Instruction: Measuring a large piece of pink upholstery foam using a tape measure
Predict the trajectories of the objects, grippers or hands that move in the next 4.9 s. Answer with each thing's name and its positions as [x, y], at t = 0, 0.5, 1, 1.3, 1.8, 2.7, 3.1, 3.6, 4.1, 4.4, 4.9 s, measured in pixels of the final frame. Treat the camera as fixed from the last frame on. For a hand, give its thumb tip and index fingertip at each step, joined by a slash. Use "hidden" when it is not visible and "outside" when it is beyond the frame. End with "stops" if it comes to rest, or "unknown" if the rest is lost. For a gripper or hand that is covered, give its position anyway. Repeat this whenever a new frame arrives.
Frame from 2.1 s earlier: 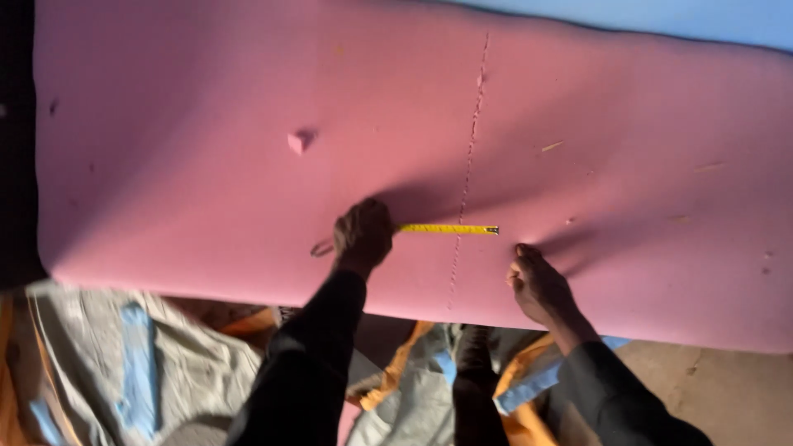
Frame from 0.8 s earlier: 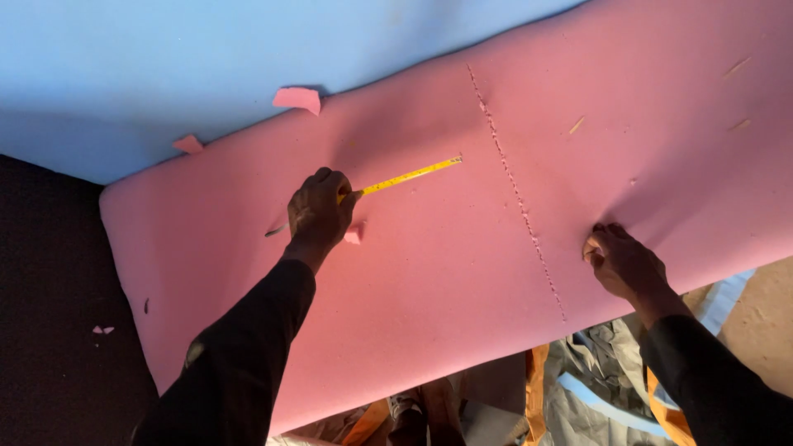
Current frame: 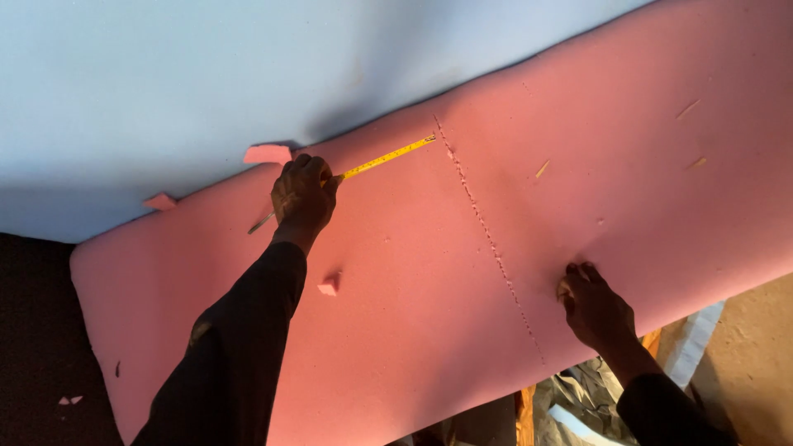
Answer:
yellow tape measure: [369, 165] [376, 155] [378, 152] [379, 152] [379, 153] [378, 153] [375, 155] [390, 147] [391, 148] [379, 153] [382, 151]
left hand: [338, 181]/[323, 182] [335, 170]/[332, 174] stops
right hand: [566, 297]/[565, 296] [572, 292]/[566, 284] [415, 210]/[414, 216] [413, 214]/[414, 213] [412, 216]/[417, 218] [419, 220]/[419, 220] [365, 178]/[361, 177] [359, 170]/[355, 168] stops

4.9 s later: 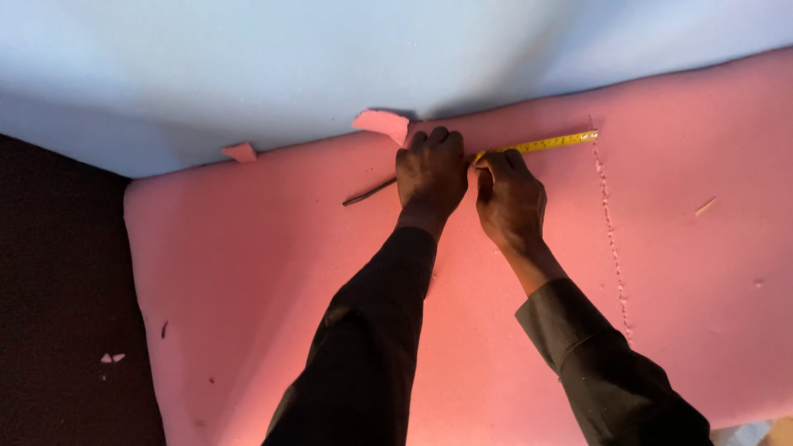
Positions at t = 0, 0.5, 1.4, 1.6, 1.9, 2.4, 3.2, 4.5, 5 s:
yellow tape measure: [520, 147] [532, 146] [512, 149] [535, 144] [533, 147] [509, 149] [396, 175] [407, 167] [386, 155]
left hand: [459, 154]/[452, 156] [463, 155]/[452, 156] [462, 160]/[452, 155] [460, 156]/[450, 158] [462, 155]/[451, 159] [461, 162]/[450, 158] [343, 179]/[340, 183] [352, 183]/[339, 183] [340, 175]/[331, 181]
right hand: [482, 170]/[479, 169] [485, 167]/[480, 167] [491, 177]/[490, 175] [483, 166]/[482, 167] [485, 167]/[481, 167] [505, 189]/[505, 190] [505, 186]/[504, 189] [371, 191]/[370, 193] [372, 190]/[372, 191]

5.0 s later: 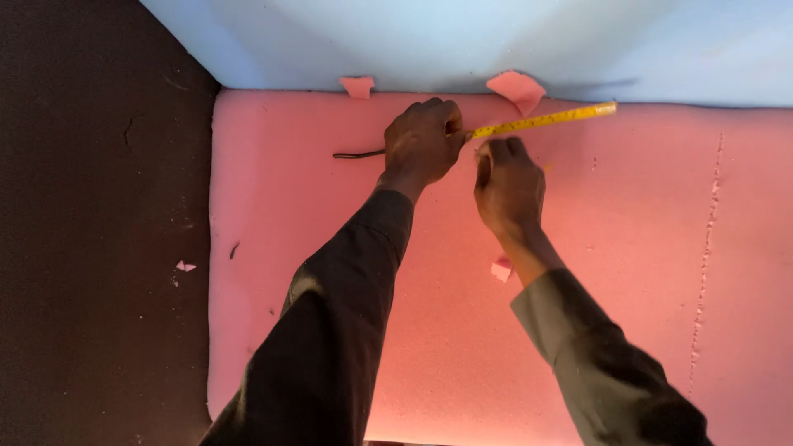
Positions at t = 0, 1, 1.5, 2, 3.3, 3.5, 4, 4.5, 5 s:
yellow tape measure: [520, 124] [401, 146] [386, 152] [393, 149] [413, 145] [411, 145] [385, 137] [380, 133] [361, 129]
left hand: [462, 134]/[451, 137] [350, 146]/[347, 146] [331, 146]/[323, 154] [339, 140]/[332, 148] [349, 141]/[335, 145] [345, 140]/[336, 143] [341, 136]/[335, 140] [332, 134]/[322, 144] [311, 144]/[308, 145]
right hand: [484, 157]/[484, 158] [451, 238]/[453, 237] [448, 233]/[452, 233] [452, 231]/[451, 228] [368, 147]/[376, 149] [370, 147]/[378, 151] [377, 172]/[379, 174] [372, 185]/[372, 186] [381, 221]/[381, 223]

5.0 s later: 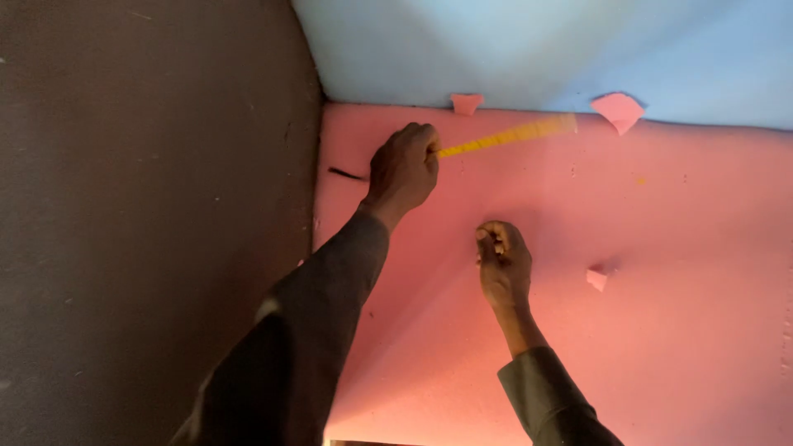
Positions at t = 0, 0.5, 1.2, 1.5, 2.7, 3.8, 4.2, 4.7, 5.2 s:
yellow tape measure: [483, 142] [411, 156] [393, 156] [395, 151] [390, 155] [360, 162] [341, 262] [350, 268] [373, 275]
left hand: [431, 156]/[430, 156] [369, 168]/[375, 166] [352, 148]/[353, 148] [358, 138]/[350, 135] [360, 159]/[352, 154] [344, 184]/[349, 182] [333, 293]/[343, 298] [340, 307]/[350, 312] [352, 312]/[359, 304]
right hand: [484, 230]/[482, 232] [484, 229]/[480, 232] [484, 229]/[481, 229] [484, 227]/[483, 227] [401, 191]/[406, 192] [379, 171]/[381, 160] [378, 184]/[376, 183] [383, 174]/[376, 175] [442, 357]/[445, 354]

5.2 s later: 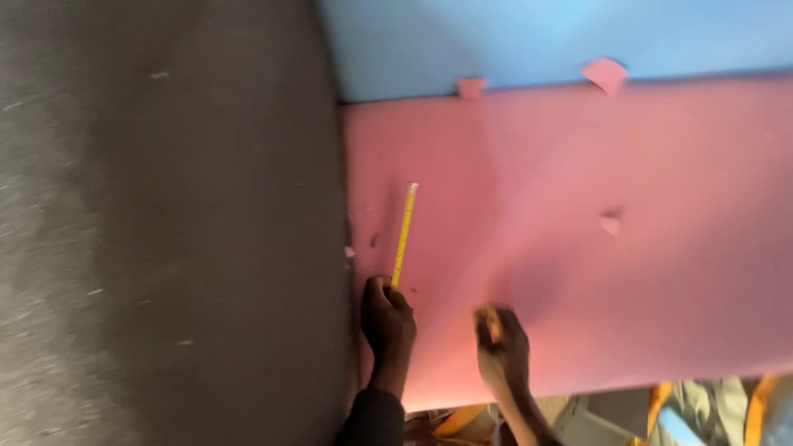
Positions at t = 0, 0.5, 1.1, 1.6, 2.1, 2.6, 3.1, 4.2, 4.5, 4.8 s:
yellow tape measure: [400, 254] [574, 344] [730, 362] [712, 357] [719, 355] [725, 352] [740, 354] [711, 359] [717, 363] [745, 378]
left hand: [387, 290]/[391, 283] [535, 353]/[543, 348] [697, 366]/[699, 364] [680, 361]/[687, 360] [682, 358]/[690, 357] [676, 355]/[683, 353] [692, 357]/[695, 357] [674, 357]/[677, 354] [676, 357]/[674, 359] [680, 366]/[684, 368]
right hand: [479, 316]/[480, 313] [581, 398]/[579, 394] [708, 438]/[701, 433] [721, 429]/[718, 427] [723, 390]/[723, 391] [693, 367]/[694, 363] [680, 361]/[672, 356] [699, 388]/[692, 379] [699, 378]/[701, 376] [695, 379]/[697, 379]

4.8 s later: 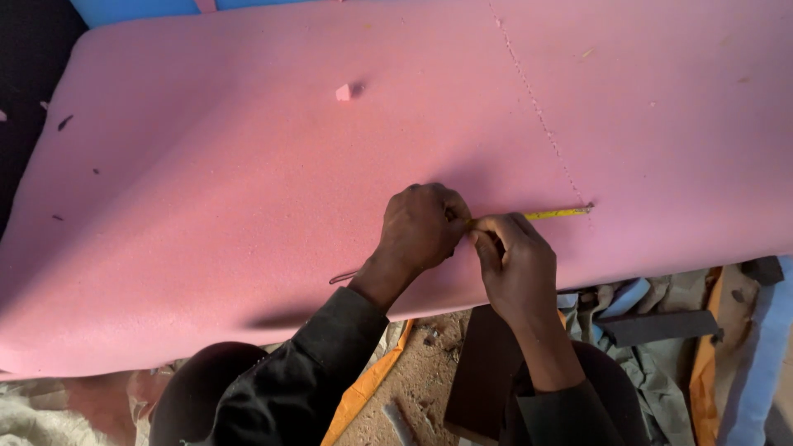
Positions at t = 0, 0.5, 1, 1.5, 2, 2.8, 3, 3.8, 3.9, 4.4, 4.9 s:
yellow tape measure: [530, 216] [510, 217] [486, 189] [484, 185] [464, 187] [368, 235] [368, 235] [398, 236] [398, 237] [357, 213] [358, 211]
left hand: [455, 222]/[464, 228] [455, 220]/[463, 224] [449, 207]/[458, 201] [452, 206]/[457, 198] [428, 209]/[436, 198] [319, 243]/[327, 238] [316, 240]/[330, 234] [319, 236]/[329, 236] [321, 234]/[331, 233] [315, 230]/[328, 221] [314, 231]/[328, 219]
right hand: [473, 233]/[474, 231] [477, 240]/[475, 239] [477, 238]/[477, 236] [482, 241]/[477, 243] [488, 222]/[483, 221] [512, 218]/[510, 218] [478, 210]/[478, 209] [345, 247]/[344, 242] [346, 250]/[345, 247] [342, 240]/[340, 239] [347, 255]/[343, 250]

